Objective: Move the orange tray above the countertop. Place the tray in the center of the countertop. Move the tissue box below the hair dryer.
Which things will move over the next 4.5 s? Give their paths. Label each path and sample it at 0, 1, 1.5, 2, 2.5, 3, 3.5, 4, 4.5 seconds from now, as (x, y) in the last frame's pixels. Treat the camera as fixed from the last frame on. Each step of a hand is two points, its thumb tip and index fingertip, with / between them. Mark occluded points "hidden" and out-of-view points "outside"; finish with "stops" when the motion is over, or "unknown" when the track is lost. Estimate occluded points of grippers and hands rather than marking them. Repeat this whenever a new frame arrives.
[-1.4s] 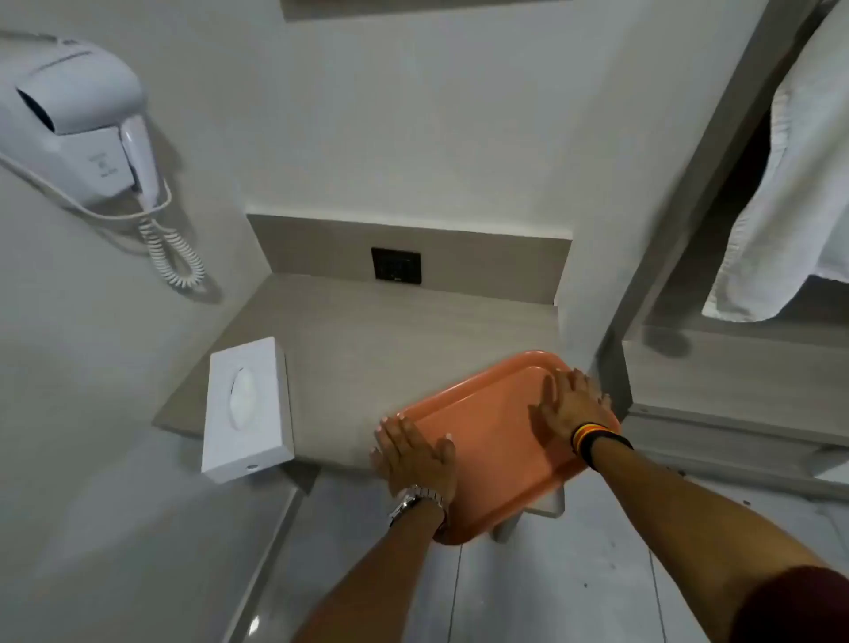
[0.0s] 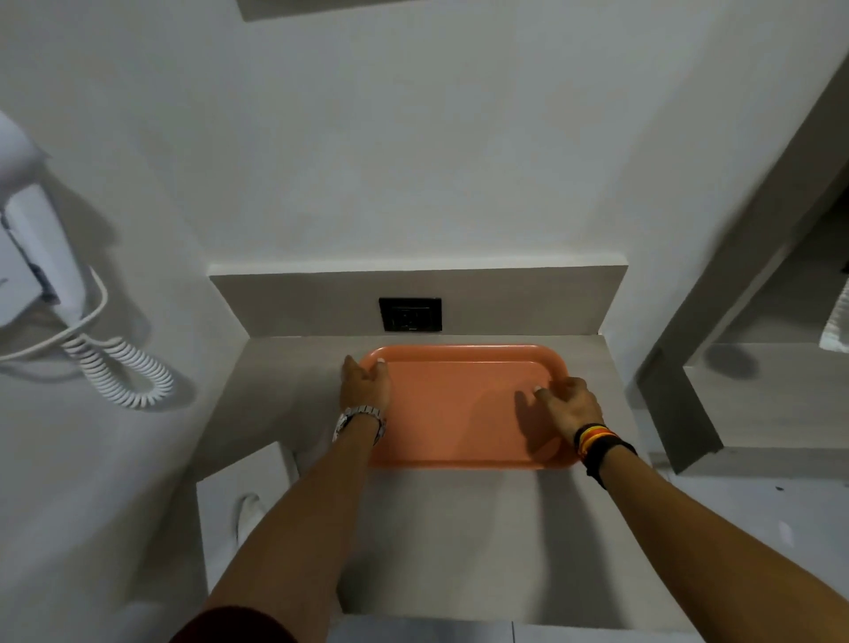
orange tray: (464, 406) (465, 404) (465, 385) stops
white tissue box: (247, 510) (247, 510) (247, 510) (247, 510) (271, 535) (265, 429) (265, 395) (250, 399) (247, 379)
left hand: (378, 362)/(345, 357) (427, 498)/(398, 456) (419, 468)/(398, 430) (288, 502)/(246, 477) (211, 560)/(225, 564) (206, 423)/(212, 436) (216, 389)/(222, 402) (282, 491)/(267, 450) (274, 471)/(247, 430)
right hand: (536, 387)/(561, 384) (494, 512)/(513, 458) (487, 487)/(507, 436) (350, 507)/(365, 445) (254, 586)/(283, 520) (234, 454)/(270, 419) (232, 408)/(270, 382) (319, 512)/(332, 464) (320, 514)/(335, 466)

